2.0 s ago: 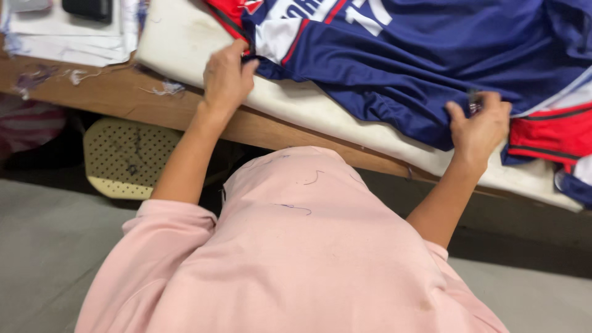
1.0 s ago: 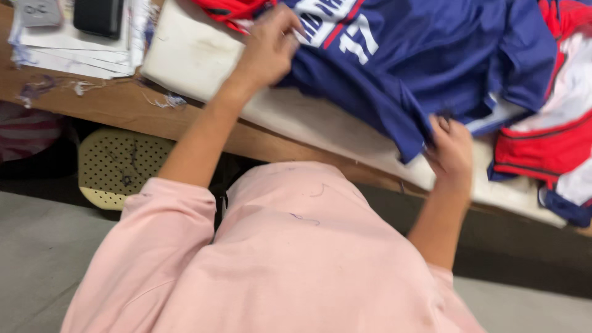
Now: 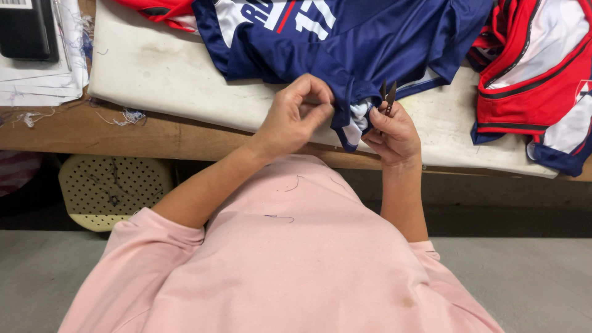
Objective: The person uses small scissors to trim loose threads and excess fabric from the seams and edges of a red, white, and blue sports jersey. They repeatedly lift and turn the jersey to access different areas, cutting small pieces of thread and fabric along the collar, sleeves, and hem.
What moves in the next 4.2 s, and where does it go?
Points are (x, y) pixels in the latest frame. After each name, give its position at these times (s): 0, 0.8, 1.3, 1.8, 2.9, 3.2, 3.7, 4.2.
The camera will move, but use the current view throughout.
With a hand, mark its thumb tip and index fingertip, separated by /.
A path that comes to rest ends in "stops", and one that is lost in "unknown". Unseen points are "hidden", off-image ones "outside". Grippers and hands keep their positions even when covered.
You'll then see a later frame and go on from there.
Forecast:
navy, white and red number 17 jersey: (338, 46) (320, 56) (327, 49) (321, 51) (325, 48) (323, 48) (319, 48) (325, 50)
small black thread snips: (388, 99) (402, 67) (407, 62) (429, 60) (361, 101) (359, 100) (373, 91) (378, 72)
left hand: (337, 114)/(332, 104) (256, 78)/(270, 52) (306, 110)/(326, 59) (325, 129)/(335, 113) (339, 102)/(339, 96) (336, 99)/(338, 92) (334, 103)/(338, 95) (307, 128)/(319, 55)
right hand: (373, 112)/(368, 111) (400, 70)/(385, 74) (404, 71)/(389, 75) (423, 67)/(405, 69) (351, 101)/(366, 103) (351, 100)/(367, 99) (364, 85)/(363, 92) (356, 75)/(355, 75)

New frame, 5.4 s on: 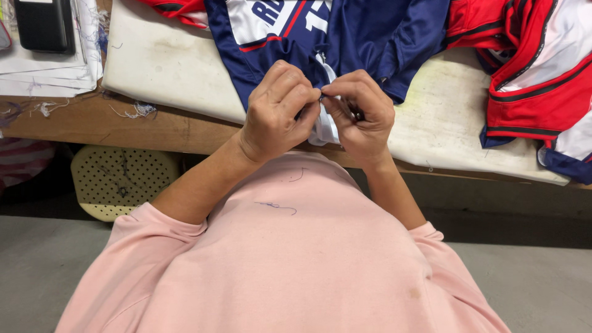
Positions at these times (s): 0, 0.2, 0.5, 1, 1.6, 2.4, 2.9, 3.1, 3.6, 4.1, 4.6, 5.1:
navy, white and red number 17 jersey: (328, 39) (329, 40) (326, 41) (328, 40) (327, 40) (330, 45) (305, 45) (299, 45) (260, 45) (274, 45) (287, 57) (292, 52)
small black thread snips: (356, 111) (361, 97) (351, 98) (341, 93) (379, 100) (340, 110) (447, 71) (392, 87) (358, 111) (411, 99) (440, 96) (436, 92)
left hand: (315, 94)/(313, 96) (325, 98)/(324, 92) (321, 96)/(325, 88) (319, 93)/(324, 86) (289, 88)/(292, 83) (307, 112)/(311, 106) unknown
right hand: (325, 98)/(331, 89) (332, 84)/(338, 75) (338, 94)/(351, 85) (332, 90)/(342, 85) (352, 85)/(358, 77) (336, 109)/(346, 105) (432, 64)/(450, 64) (372, 85)/(390, 73) (342, 109)/(350, 102) (398, 96)/(396, 96) (433, 93)/(422, 87) (430, 100)/(415, 91)

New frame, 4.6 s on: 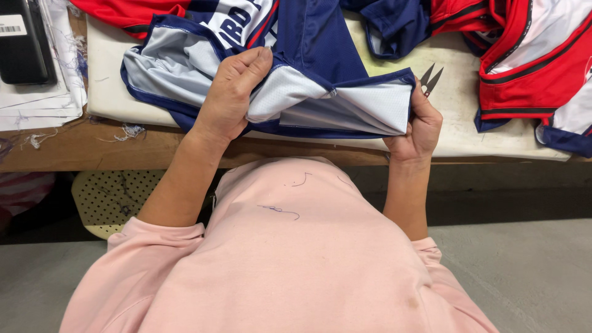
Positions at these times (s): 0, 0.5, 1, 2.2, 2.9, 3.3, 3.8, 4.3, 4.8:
navy, white and red number 17 jersey: (268, 60) (273, 55) (261, 48) (237, 49) (240, 52) (239, 53) (239, 51) (238, 53) (235, 50)
small black thread snips: (426, 85) (422, 82) (425, 56) (344, 39) (338, 90) (360, 79) (337, 82) (336, 83) (338, 94)
left hand: (268, 51)/(274, 78) (288, 61)/(305, 60) (336, 117)/(334, 114) (303, 89)/(319, 84) (308, 83)/(321, 69) (314, 88)/(310, 54) (315, 80)/(316, 59) (317, 80)/(318, 63) (301, 66)/(295, 51)
right hand: (419, 83)/(408, 78) (417, 90)/(401, 82) (407, 59)/(400, 64) (329, 51)/(330, 60) (319, 79)/(331, 91) (334, 86)/(334, 83) (340, 79)/(347, 84) (335, 81)/(344, 90) (312, 89)/(322, 84)

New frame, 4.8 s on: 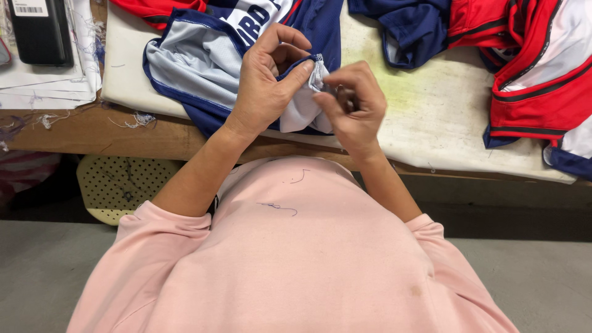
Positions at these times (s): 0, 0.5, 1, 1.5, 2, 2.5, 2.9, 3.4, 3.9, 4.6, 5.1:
navy, white and red number 17 jersey: (245, 46) (244, 47) (244, 44) (242, 43) (247, 42) (248, 42) (250, 42) (256, 42) (255, 36) stops
small black thread snips: (346, 97) (339, 87) (346, 76) (327, 76) (323, 72) (331, 77) (345, 71) (355, 44) (312, 67) (323, 46) (335, 88)
left hand: (311, 66)/(305, 51) (299, 90)/(308, 53) (293, 92)/(305, 44) (298, 91)/(308, 41) (303, 91)/(313, 42) (309, 92)/(315, 48) (296, 92)/(306, 79) (273, 90)/(303, 82) (285, 81)/(274, 64) (275, 80)/(292, 75) (279, 80)/(294, 59)
right hand: (319, 90)/(330, 85) (318, 83)/(324, 77) (328, 79)/(333, 64) (314, 77)/(332, 65) (321, 75)/(335, 71) (316, 72)/(326, 68) (328, 81)/(330, 86) (335, 58)/(338, 64) (283, 83)/(290, 69) (300, 54)/(301, 48) (311, 73)/(312, 91)

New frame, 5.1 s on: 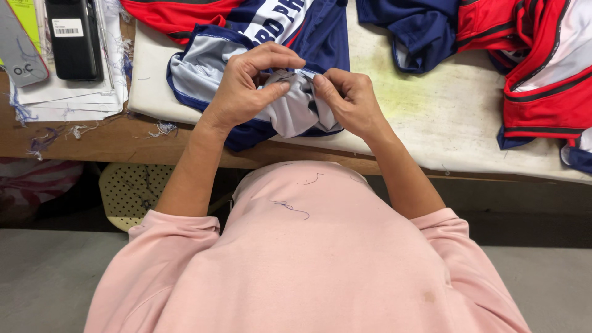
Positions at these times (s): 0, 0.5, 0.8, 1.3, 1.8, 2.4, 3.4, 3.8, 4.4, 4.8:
navy, white and red number 17 jersey: (259, 42) (261, 41) (259, 43) (261, 63) (280, 61) (274, 62) (305, 82) (319, 66) (214, 15) (278, 53)
small black thread snips: (340, 93) (341, 89) (335, 89) (338, 101) (439, 103) hidden (467, 99) (551, 33) (427, 73) (381, 88)
left hand: (286, 86)/(300, 65) (288, 89)/(302, 67) (289, 90)/(302, 68) (239, 93)/(218, 62) (224, 88)/(228, 64) (289, 139)/(292, 98) (197, 81)/(168, 68) (161, 66)/(164, 43) outside (182, 99)/(159, 94)
right hand: (317, 79)/(318, 96) (314, 78)/(316, 93) (309, 82)/(313, 95) (320, 106)/(334, 96) (418, 99)/(427, 98) (393, 103)/(396, 89) (442, 92)/(461, 87) (527, 24)/(520, 37) outside (371, 92)/(388, 79)

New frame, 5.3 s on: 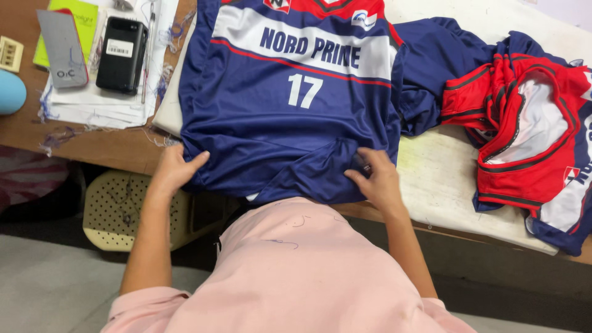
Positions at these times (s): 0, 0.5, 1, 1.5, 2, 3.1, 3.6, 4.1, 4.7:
navy, white and red number 17 jersey: (291, 102) (302, 100) (312, 98) (316, 97) (314, 99) (323, 99) (320, 95) (315, 93) (306, 112)
small black thread snips: (362, 164) (457, 142) (390, 149) (400, 126) (402, 127) (273, 98) (433, 171) (436, 151) (394, 127)
left hand: (207, 155)/(194, 153) (189, 79)/(180, 56) (255, 108)/(251, 106) (248, 47)/(245, 46) (225, 63)/(225, 58) (224, 125)/(227, 77) (223, 134)/(232, 110) (200, 131)/(213, 126) (234, 101)/(222, 90)
right hand: (353, 168)/(364, 153) (434, 140)/(438, 130) (380, 144)/(386, 140) (392, 125)/(412, 105) (392, 130)/(407, 116) (251, 111)/(256, 107) (408, 168)/(412, 178) (416, 143)/(427, 144) (385, 126)/(399, 130)

